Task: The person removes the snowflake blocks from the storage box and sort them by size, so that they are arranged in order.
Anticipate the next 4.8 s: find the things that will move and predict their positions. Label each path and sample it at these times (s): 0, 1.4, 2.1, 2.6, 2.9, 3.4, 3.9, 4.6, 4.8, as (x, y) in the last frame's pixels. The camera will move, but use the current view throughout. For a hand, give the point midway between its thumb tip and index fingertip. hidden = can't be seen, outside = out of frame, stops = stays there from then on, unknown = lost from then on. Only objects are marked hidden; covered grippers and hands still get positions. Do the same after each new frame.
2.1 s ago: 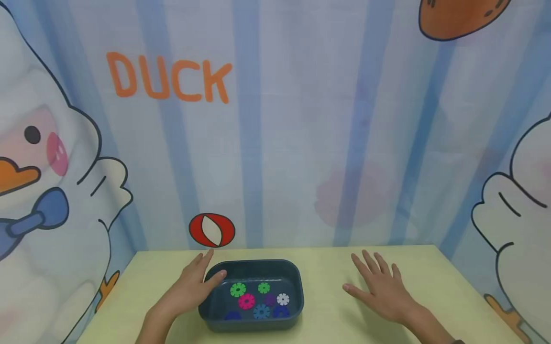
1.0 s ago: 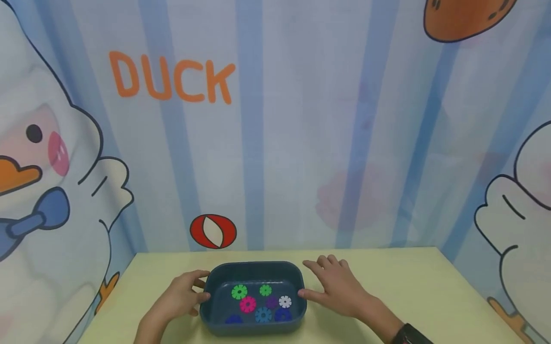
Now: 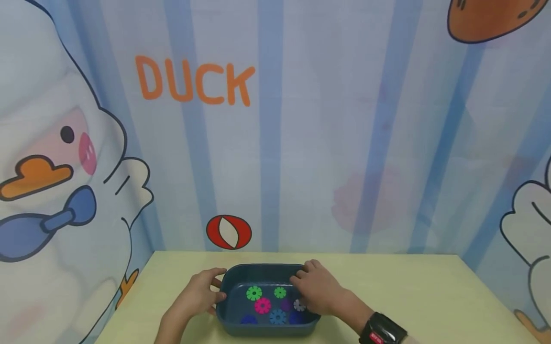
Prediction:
white snowflake block: (299, 305) (301, 280) (341, 280) (341, 292) (339, 294) stops
right hand: (293, 282) (297, 273) (333, 272) (333, 283) (331, 286) (328, 279) (302, 274) (285, 286) (285, 291)

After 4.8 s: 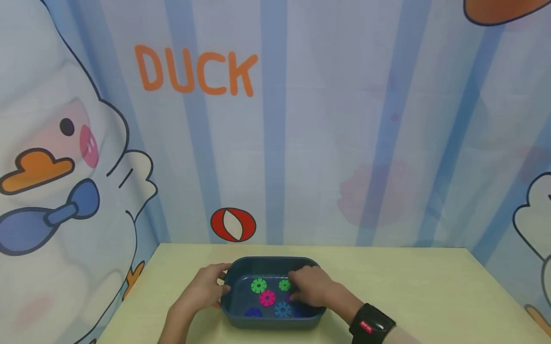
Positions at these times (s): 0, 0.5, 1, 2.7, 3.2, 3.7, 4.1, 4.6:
purple snowflake block: (289, 298) (290, 298) (290, 297) hidden (359, 291) stops

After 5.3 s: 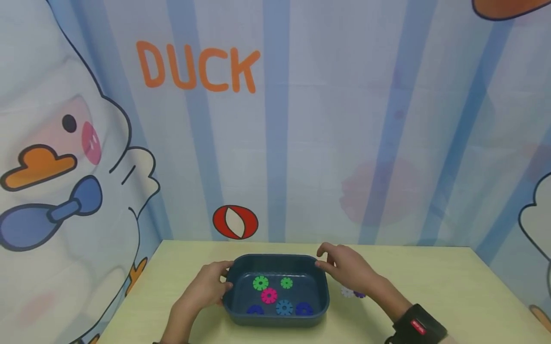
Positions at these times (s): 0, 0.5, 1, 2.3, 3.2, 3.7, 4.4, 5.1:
small green snowflake block: (287, 283) (287, 283) (287, 283) (285, 283) (311, 262) (344, 262) (371, 282) (373, 293)
right hand: (312, 256) (290, 261) (284, 267) (283, 274) (305, 255) (335, 255) (359, 272) (361, 280)

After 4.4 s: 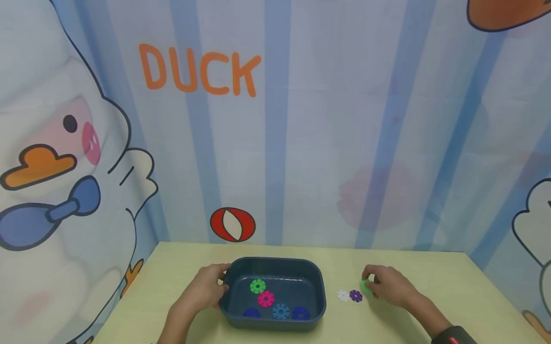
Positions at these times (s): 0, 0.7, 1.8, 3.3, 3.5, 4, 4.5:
right hand: (355, 276) (357, 284) (325, 267) (265, 301) (265, 302) (268, 305) (274, 302)

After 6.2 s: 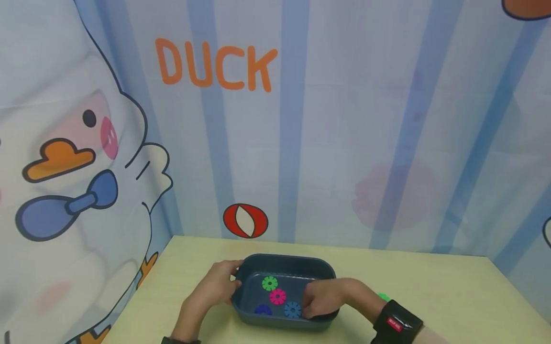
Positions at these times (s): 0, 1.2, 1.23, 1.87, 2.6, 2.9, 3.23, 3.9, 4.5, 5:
brown snowflake block: hidden hidden hidden (339, 282) (383, 291) (391, 293) (397, 299) stops
right hand: (307, 302) (309, 298) (309, 296) (332, 273) (371, 280) (380, 283) (383, 286) (382, 288) (364, 273) (327, 274)

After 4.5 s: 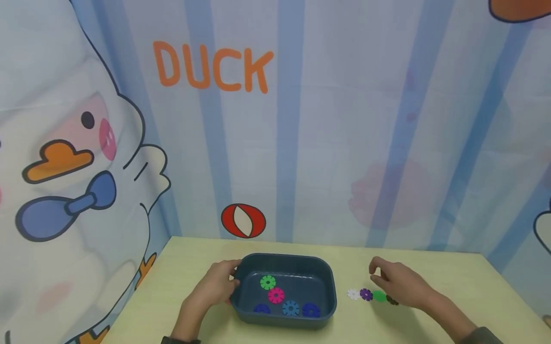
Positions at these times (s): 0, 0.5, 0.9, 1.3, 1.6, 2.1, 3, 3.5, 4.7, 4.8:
dark blue snowflake block: (311, 311) (311, 311) (311, 311) (311, 311) (308, 310) (309, 310) (337, 276) (365, 280) (408, 295) (408, 296)
right hand: (360, 270) (324, 272) (306, 278) (300, 289) (306, 295) (304, 295) (327, 267) (353, 273) (391, 284) (392, 285)

